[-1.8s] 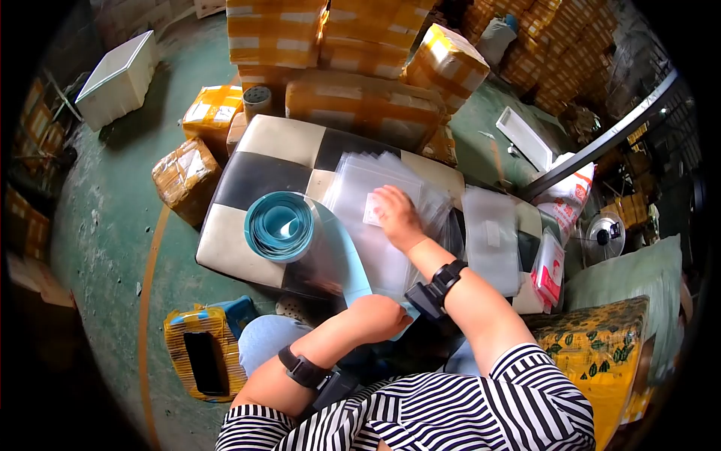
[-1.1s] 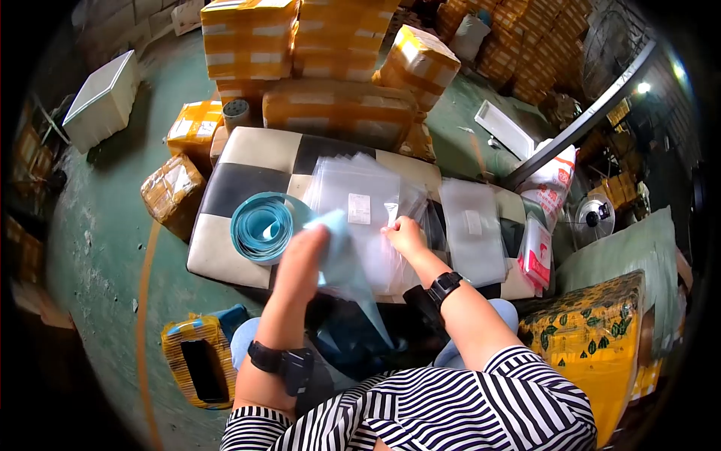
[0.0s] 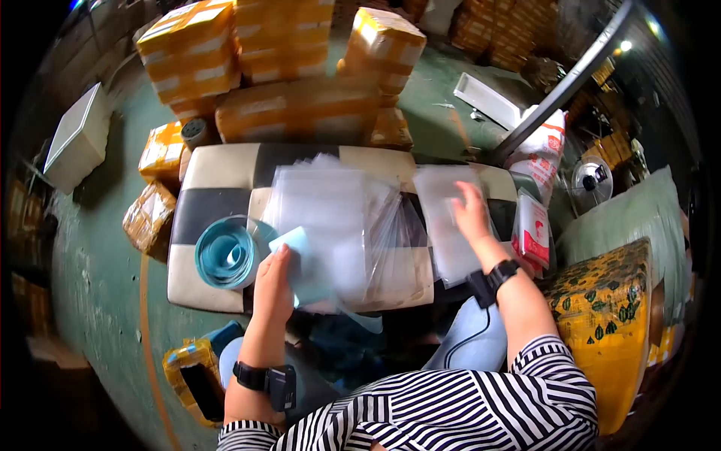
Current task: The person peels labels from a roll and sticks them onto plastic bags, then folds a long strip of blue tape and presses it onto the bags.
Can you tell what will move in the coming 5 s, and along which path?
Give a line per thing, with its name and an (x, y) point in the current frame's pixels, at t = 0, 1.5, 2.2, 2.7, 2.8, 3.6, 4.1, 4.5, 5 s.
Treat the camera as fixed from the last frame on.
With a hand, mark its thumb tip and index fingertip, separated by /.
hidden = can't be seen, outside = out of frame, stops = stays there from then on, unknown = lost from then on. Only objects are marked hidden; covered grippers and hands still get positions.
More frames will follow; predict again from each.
blue label roll with backing strip: (230, 254) (218, 263) (227, 260) (226, 260) (227, 260) (226, 262) (229, 262) (231, 259) (221, 265)
clear plastic bag: (319, 231) (319, 231) (319, 231) (319, 231) (319, 231) (330, 232) (452, 225) stops
white label: hidden (306, 284) (325, 210) (323, 219) (320, 218) (343, 212) (449, 212) (453, 217) (453, 217)
left hand: (282, 246)/(300, 248) (276, 249)/(295, 269) (357, 318)/(338, 322) (356, 319)/(338, 322) (358, 319)/(340, 322) (355, 314)/(338, 317) (334, 280)/(338, 294) (294, 251)/(315, 254) (294, 254)/(310, 263)
right hand: (453, 205)/(456, 191) (320, 278)/(313, 273) (330, 198)/(335, 197) (329, 204)/(334, 182) (319, 227)/(318, 198) (375, 213)/(383, 214) (473, 207)/(477, 206) (367, 261)/(364, 249) (323, 287)/(320, 257)

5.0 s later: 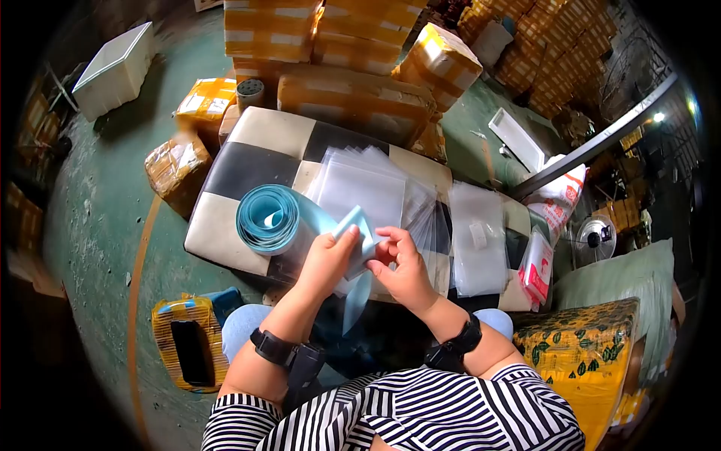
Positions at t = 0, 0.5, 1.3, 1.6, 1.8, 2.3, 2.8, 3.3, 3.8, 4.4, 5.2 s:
blue label roll with backing strip: (272, 220) (268, 221) (272, 228) (272, 228) (271, 229) (269, 228) (277, 228) (287, 224) (283, 223) (270, 231) (268, 237)
clear plastic bag: (362, 209) (362, 209) (362, 209) (362, 209) (362, 209) (368, 226) (397, 228) (481, 236) stops
white label: hidden (350, 259) (368, 205) (366, 208) (366, 207) (369, 207) (400, 200) (487, 208) (480, 232) stops
white label: hidden hidden hidden hidden hidden hidden hidden hidden hidden (357, 254) (432, 205)
left hand: (352, 226)/(361, 239) (324, 216)/(340, 220) (392, 291)/(366, 297) (394, 292)/(368, 300) (393, 291)/(368, 298) (326, 212)/(340, 220) (336, 216)/(348, 225) (339, 218)/(349, 228) (335, 214)/(349, 220) (347, 231)/(351, 238) (308, 207)/(321, 215)
right hand: (370, 264)/(375, 235) (369, 258)/(370, 253) (376, 190)/(380, 190) (369, 195)/(376, 191) (371, 194)/(380, 182) (389, 223)/(413, 208) (437, 203)/(436, 201) (510, 216)/(508, 217) (447, 230)/(447, 214) (366, 244)/(370, 234) (455, 204)/(458, 201)

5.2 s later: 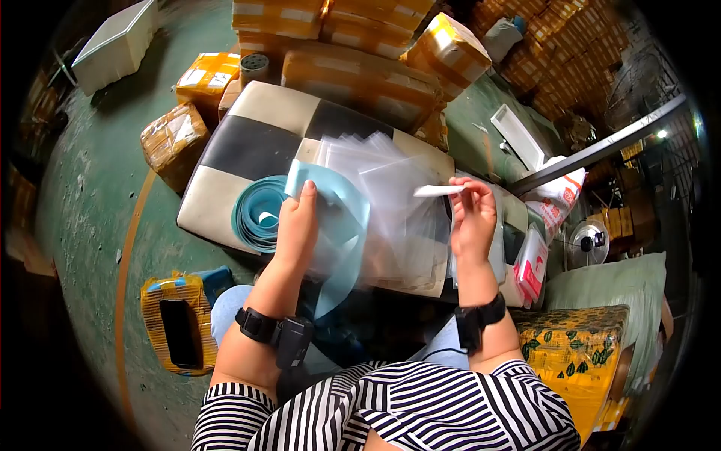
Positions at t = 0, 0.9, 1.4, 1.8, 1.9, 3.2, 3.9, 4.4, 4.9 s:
blue label roll with backing strip: (266, 214) (272, 219) (271, 219) (271, 218) (271, 218) (279, 214) (292, 212) (291, 212) (281, 213)
clear plastic bag: (394, 219) (394, 219) (394, 219) (394, 219) (394, 219) (479, 223) (481, 235) (486, 231) (482, 228)
white label: (438, 191) (416, 179) (384, 202) (381, 202) (383, 200) (489, 180) (483, 218) (494, 212) (487, 217)
left hand: (310, 184)/(322, 194) (372, 257)/(376, 245) (370, 259)/(375, 247) (371, 259)/(375, 249) (371, 260)/(375, 248) (374, 232)/(364, 228) (374, 231)/(373, 223) (367, 224)/(365, 220) (334, 196)/(341, 216)
right hand: (462, 192)/(465, 189) (424, 176)/(424, 175) (382, 190)/(387, 186) (382, 209)/(381, 191) (386, 208)/(388, 188) (514, 198)/(509, 200) (452, 230)/(468, 212) (461, 204)/(475, 193) (367, 245)/(366, 240)

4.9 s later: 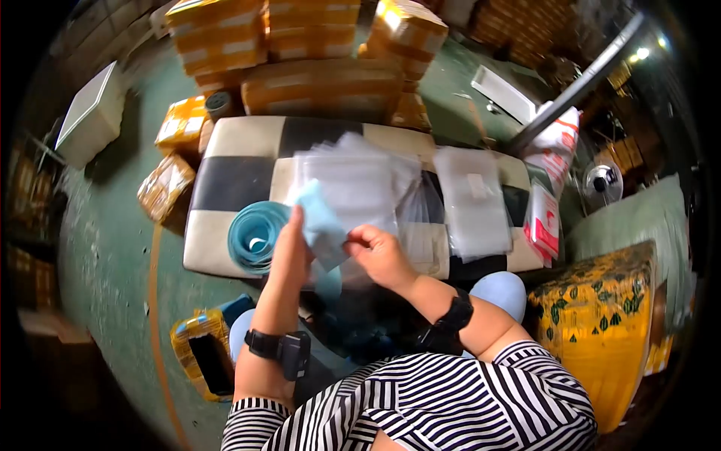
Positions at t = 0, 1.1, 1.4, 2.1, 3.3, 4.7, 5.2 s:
blue label roll with backing strip: (259, 238) (242, 240) (247, 249) (244, 246) (238, 207) (228, 211) (188, 235)
clear plastic bag: (349, 206) (349, 206) (349, 206) (349, 206) (367, 203) (473, 200) (473, 200)
white label: hidden (333, 231) (366, 196) (350, 194) (385, 184) (471, 194) (471, 194)
left hand: (303, 209)/(316, 226) (261, 204)/(277, 214) (251, 204)/(270, 212) (262, 200)/(281, 209) (291, 212)/(291, 221) (323, 235)/(312, 222) (198, 227)/(177, 208)
right hand: (346, 247)/(345, 243) (355, 223)/(356, 218) (371, 176)/(371, 175) (350, 183)/(353, 165) (432, 182)/(427, 183) (328, 215)/(321, 197) (409, 162)/(428, 129)

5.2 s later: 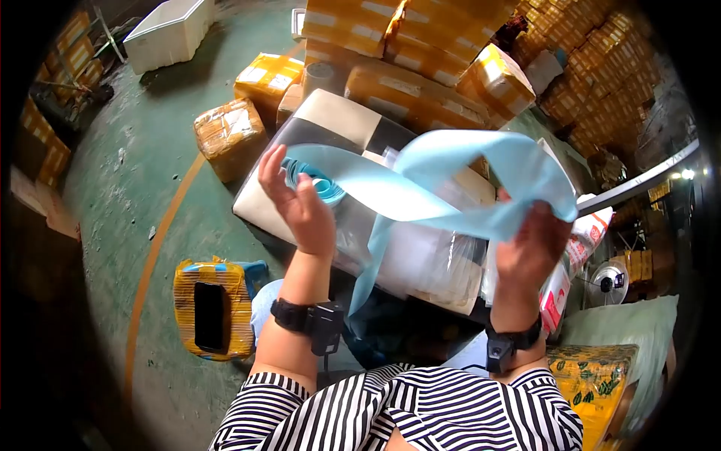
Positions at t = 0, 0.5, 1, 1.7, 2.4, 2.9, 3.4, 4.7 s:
blue label roll with backing strip: (315, 180) (340, 185) (332, 192) (483, 286) (430, 248) (414, 232) (429, 224) (418, 213)
left hand: (310, 178)/(297, 149) (449, 283)/(457, 250) (450, 352)/(457, 337) (457, 166)/(501, 157) (441, 415)/(446, 399) (450, 320)/(446, 324) (443, 238)/(434, 243) (420, 214)/(403, 172)
right hand: (539, 206)/(556, 190) (613, 289)/(617, 269) (604, 279)/(604, 268) (628, 348)/(618, 352) (518, 332)/(517, 329) (469, 326)/(473, 292) (467, 300)/(464, 292) (482, 254)/(478, 248)

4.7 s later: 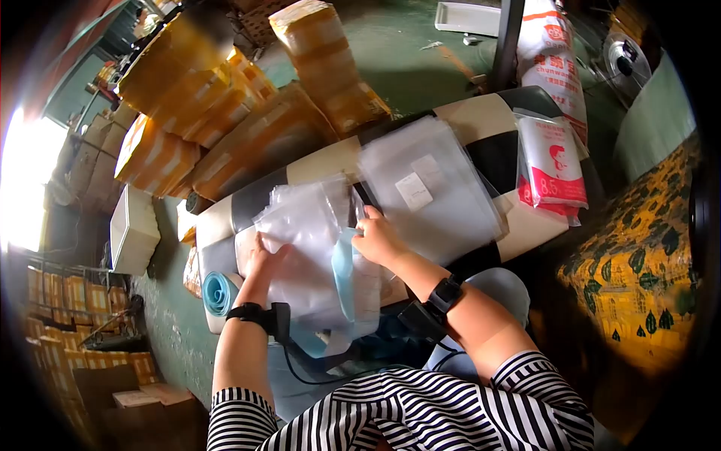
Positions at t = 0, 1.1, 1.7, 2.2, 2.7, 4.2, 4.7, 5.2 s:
blue label roll with backing strip: (222, 293) (223, 296) (226, 296) (212, 303) (210, 288) (210, 291) (207, 295) (210, 290)
stack of clear plastic bags: (314, 257) (321, 243) (319, 244) (319, 234) stops
left hand: (289, 249)/(255, 231) (309, 256)/(292, 235) (314, 280)/(299, 256) (295, 268)/(315, 265) (325, 296)/(311, 277) (330, 302)/(336, 302) (296, 280)/(309, 271) (300, 273)/(318, 282)
right hand: (358, 236)/(358, 229) (352, 237)/(355, 230) (348, 238)/(351, 231) (327, 280)/(324, 273) (318, 269)/(309, 252) (381, 196)/(390, 168) (320, 285)/(321, 275) (323, 280)/(314, 268)

